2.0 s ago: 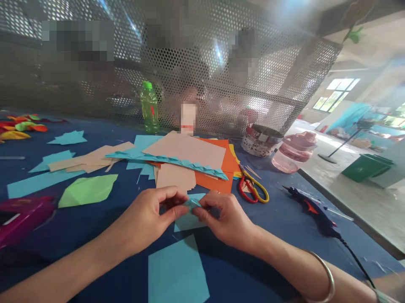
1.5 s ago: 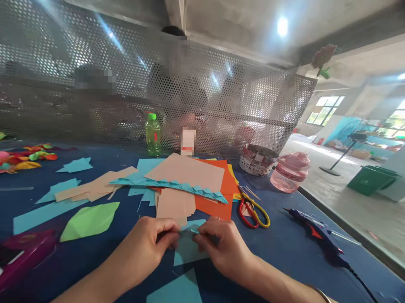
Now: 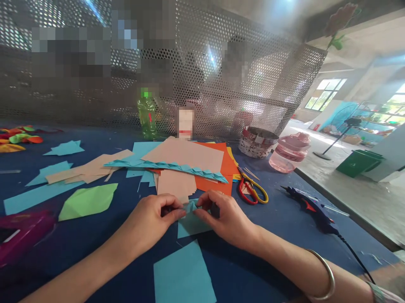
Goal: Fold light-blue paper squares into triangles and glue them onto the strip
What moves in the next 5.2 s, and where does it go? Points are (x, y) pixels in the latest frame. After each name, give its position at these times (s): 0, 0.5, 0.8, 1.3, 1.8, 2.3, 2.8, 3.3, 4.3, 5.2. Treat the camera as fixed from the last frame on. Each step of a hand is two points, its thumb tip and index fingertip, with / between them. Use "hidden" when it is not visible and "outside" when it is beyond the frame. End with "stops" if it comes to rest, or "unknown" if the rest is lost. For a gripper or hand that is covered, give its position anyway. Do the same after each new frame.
small folded light-blue paper piece: (190, 208) (190, 218) (189, 226) (191, 224) (193, 218) (194, 218) (193, 221) (191, 220) (197, 225) (194, 223)
left hand: (186, 211)/(180, 218) (187, 211)/(189, 211) (186, 215)/(190, 221) (184, 218)/(188, 225) (186, 219)/(189, 233) (182, 219)/(187, 234) (173, 223)/(186, 238) (175, 226)/(180, 242) (172, 244)/(185, 249) (172, 231)/(183, 243)
right hand: (197, 212)/(198, 209) (198, 216)/(198, 218) (201, 219)/(196, 219) (204, 220)/(197, 220) (203, 220)/(198, 226) (205, 219)/(200, 229) (212, 220)/(203, 231) (205, 225)/(196, 230) (208, 226)/(209, 231) (210, 216)/(205, 222)

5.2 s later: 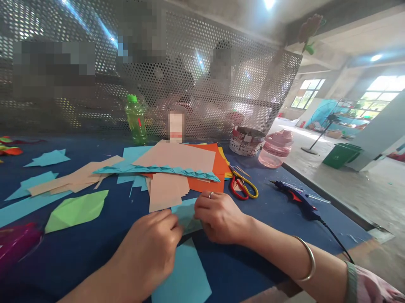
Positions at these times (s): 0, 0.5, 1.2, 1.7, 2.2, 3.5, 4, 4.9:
long strip of light-blue paper triangles: (158, 170) (156, 171) (127, 178) (119, 197) (120, 197) (118, 194) stops
dark blue hot glue gun: (297, 197) (297, 197) (297, 197) (297, 197) (298, 193) (222, 190) (216, 201) (214, 206)
left hand: (167, 232)/(179, 243) (165, 206)/(182, 205) (174, 199)/(182, 177) (181, 199)/(189, 196) (186, 201)/(191, 200) (174, 201)/(170, 211) (170, 202)/(168, 212) (171, 203)/(169, 214)
right hand: (204, 215)/(199, 221) (209, 172)/(212, 175) (198, 186)/(199, 187) (213, 184)/(210, 180) (297, 191)/(302, 199) (216, 203)/(216, 203) (213, 219)/(217, 219) (210, 221)/(211, 221)

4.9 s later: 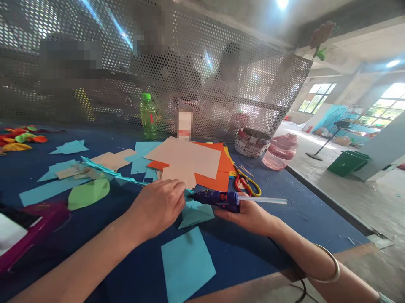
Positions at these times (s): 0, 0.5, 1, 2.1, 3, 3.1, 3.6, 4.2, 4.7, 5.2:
small folded light-blue paper piece: (192, 216) (192, 216) (192, 216) (192, 216) (192, 216) (192, 216) (193, 209) (201, 193) (200, 196) (198, 199)
dark blue hot glue gun: (220, 199) (221, 199) (221, 199) (295, 184) (293, 198) stops
right hand: (216, 212)/(216, 213) (216, 210)/(223, 216) (217, 209)/(226, 215) (296, 192)/(294, 200) (250, 199)/(246, 195) (222, 211)/(219, 198) (194, 223)/(199, 214) (205, 197)/(213, 204) (205, 201)/(212, 208) (205, 202)/(210, 209)

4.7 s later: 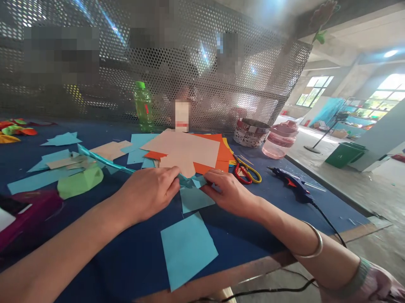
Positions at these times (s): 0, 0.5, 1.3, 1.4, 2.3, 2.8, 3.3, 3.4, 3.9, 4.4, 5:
small folded light-blue paper piece: (199, 181) (197, 184) (197, 189) (198, 191) (191, 189) (192, 189) (196, 191) (197, 192) (201, 195) (197, 195) hidden
long strip of light-blue paper triangles: (130, 171) (129, 172) (133, 175) (132, 175) (134, 174) (135, 171) (137, 169) (138, 170) (135, 181) (138, 178) (163, 151)
left hand: (176, 179)/(174, 186) (177, 181)/(174, 186) (179, 190)/(182, 186) (179, 190)/(180, 188) (181, 192)/(182, 190) (181, 189)/(180, 196) (182, 190)/(183, 197) (183, 191)/(184, 198) (186, 193)/(187, 199) (185, 192)/(186, 201) (193, 182)/(201, 172)
right hand: (204, 186)/(211, 193) (204, 188)/(209, 194) (201, 194)/(204, 198) (197, 201)/(198, 194) (197, 192)/(201, 194) (198, 193)/(202, 196) (194, 196)/(194, 191) (194, 197)/(193, 193) (198, 198)/(199, 202) (194, 199)/(198, 203) (209, 171)/(210, 172)

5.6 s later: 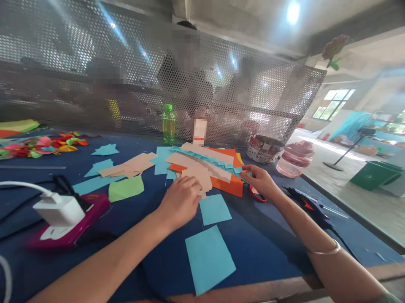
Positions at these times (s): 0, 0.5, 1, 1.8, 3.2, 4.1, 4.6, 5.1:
long strip of light-blue paper triangles: (206, 159) (209, 159) (211, 159) hidden (209, 168) stops
left hand: (197, 192)/(200, 193) (192, 189)/(192, 193) (193, 196)/(194, 193) (190, 185)/(189, 184) (164, 165)/(172, 145) (163, 165)/(169, 144) (163, 165)/(171, 143) (166, 165)/(171, 142)
right hand: (241, 173)/(239, 171) (240, 174)/(239, 166) (214, 208)/(213, 195) unknown

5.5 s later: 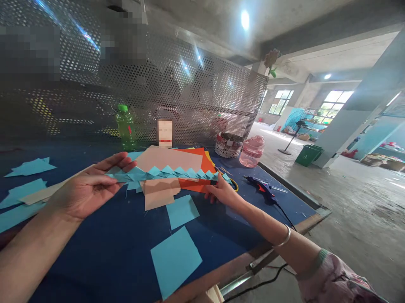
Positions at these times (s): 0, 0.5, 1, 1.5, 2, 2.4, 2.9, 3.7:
long strip of light-blue paper triangles: (173, 173) (161, 172) (156, 169) (163, 178) (163, 179) (163, 178) (157, 181) (157, 181)
light-blue paper square: (182, 211) (182, 211) (182, 211) (182, 211) (181, 212) (187, 202) (188, 195) (184, 197)
light-blue paper square: (175, 260) (175, 260) (175, 260) (175, 260) (175, 260) (175, 260) (178, 263) (175, 231)
left hand: (118, 180)/(124, 155) (117, 180)/(123, 155) (116, 177)/(118, 164) (134, 178)/(135, 172) (138, 194)/(140, 186) (156, 190)/(156, 184) (183, 261)/(183, 234) (179, 220)/(178, 219)
right hand: (205, 186)/(210, 175) (201, 180)/(201, 159) (192, 170)/(189, 155) (189, 182)/(188, 180) (182, 213)/(182, 199) (196, 195)/(196, 196) (198, 190)/(194, 187) (192, 193)/(188, 186)

